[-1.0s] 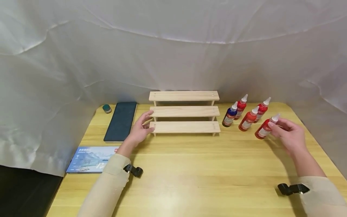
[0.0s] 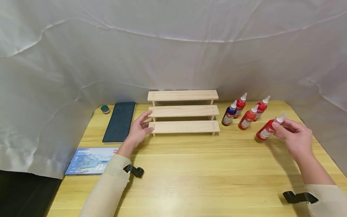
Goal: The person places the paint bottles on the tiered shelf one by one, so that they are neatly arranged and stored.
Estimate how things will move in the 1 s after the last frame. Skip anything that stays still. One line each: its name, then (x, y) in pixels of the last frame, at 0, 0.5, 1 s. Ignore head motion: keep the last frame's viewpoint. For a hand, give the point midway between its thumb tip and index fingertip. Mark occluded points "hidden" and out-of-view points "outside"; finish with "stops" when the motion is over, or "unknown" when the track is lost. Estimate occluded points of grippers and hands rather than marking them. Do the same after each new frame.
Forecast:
red paint bottle: (268, 130) (266, 131) (251, 127)
right hand: (275, 122) (274, 124) (260, 118)

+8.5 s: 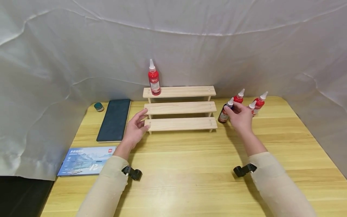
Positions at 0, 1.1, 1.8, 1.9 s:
blue paint bottle: (225, 113) (227, 105) (224, 85) (222, 84)
right hand: (228, 104) (232, 94) (229, 75) (227, 72)

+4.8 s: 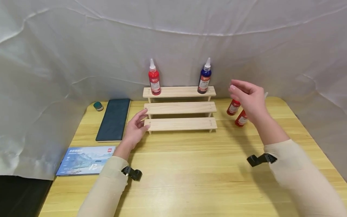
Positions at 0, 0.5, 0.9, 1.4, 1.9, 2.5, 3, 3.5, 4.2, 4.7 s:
orange-red paint bottle: (242, 119) (242, 119) (242, 119) (242, 119) (244, 116) (243, 116) (242, 115) (235, 111) (212, 103) (195, 95)
right hand: (231, 84) (246, 104) (258, 110) (258, 107) (251, 107) (249, 108) (248, 106) (241, 101) (218, 93) (200, 84)

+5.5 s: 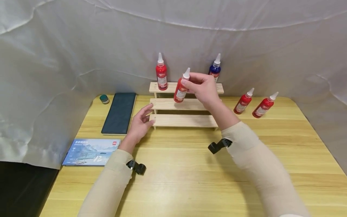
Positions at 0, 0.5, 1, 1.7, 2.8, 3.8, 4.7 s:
orange-red paint bottle: (182, 89) (167, 92) (163, 95) stops
right hand: (184, 78) (167, 81) (161, 84) (160, 85) (174, 94) (210, 108) (252, 99)

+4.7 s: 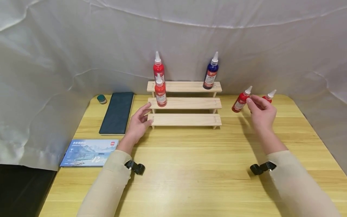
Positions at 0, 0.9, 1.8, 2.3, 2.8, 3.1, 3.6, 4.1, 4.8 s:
crimson paint bottle: (241, 101) (241, 102) (241, 97) (234, 92) (218, 94) (213, 94) stops
right hand: (250, 97) (245, 92) (246, 87) (239, 82) (222, 83) (216, 83) stops

